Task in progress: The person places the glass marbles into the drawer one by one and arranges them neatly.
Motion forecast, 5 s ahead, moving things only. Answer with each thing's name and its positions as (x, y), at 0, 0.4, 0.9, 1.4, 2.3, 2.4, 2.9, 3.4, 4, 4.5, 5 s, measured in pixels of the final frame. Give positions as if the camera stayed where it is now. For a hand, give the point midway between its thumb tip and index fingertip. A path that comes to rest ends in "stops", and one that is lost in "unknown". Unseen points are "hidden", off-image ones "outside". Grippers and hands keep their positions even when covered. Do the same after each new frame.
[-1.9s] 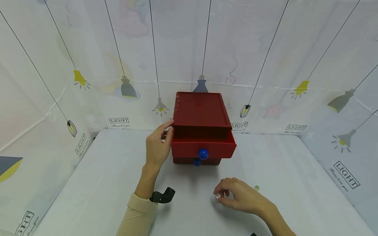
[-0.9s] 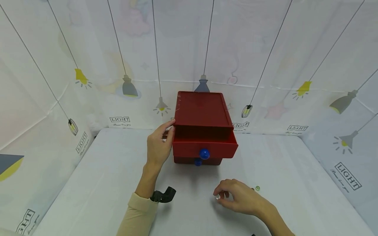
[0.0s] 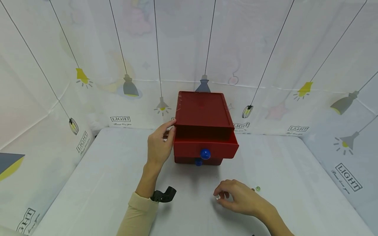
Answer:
clear whitish glass marble: (217, 197) (218, 197) (218, 196) (219, 195) (223, 189) (223, 188) (222, 181) (222, 173) (222, 166) (222, 160) (228, 152)
right hand: (221, 196) (221, 197) (221, 196) (221, 196) (226, 191) (226, 189) (224, 181) (225, 175) (224, 167) (224, 162) (230, 154)

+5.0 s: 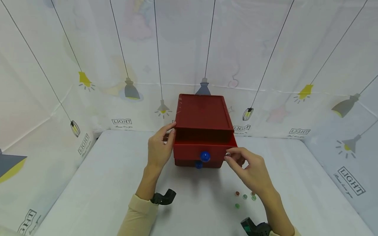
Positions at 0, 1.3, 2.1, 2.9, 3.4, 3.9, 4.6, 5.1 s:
right hand: (230, 156) (237, 141) (237, 141) (237, 141) (240, 141) (241, 141) (239, 144) (233, 147)

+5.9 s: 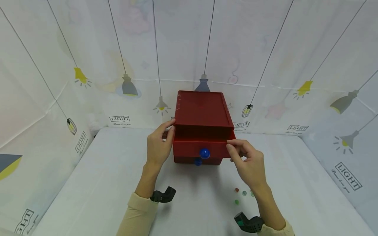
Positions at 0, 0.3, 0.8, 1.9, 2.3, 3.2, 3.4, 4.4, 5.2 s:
right hand: (232, 145) (232, 145) (232, 145) (230, 147) (227, 152) (230, 159) (231, 161) (234, 168) (232, 174)

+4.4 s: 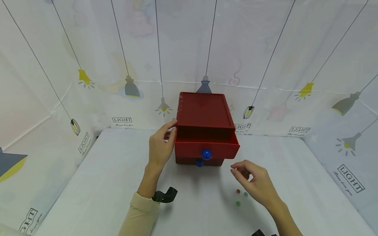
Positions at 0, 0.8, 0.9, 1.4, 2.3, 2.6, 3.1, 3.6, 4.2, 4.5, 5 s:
right hand: (235, 169) (233, 175) (233, 177) (232, 178) (231, 181) (231, 181) (230, 181) (230, 181) (230, 182) (233, 182) (239, 186)

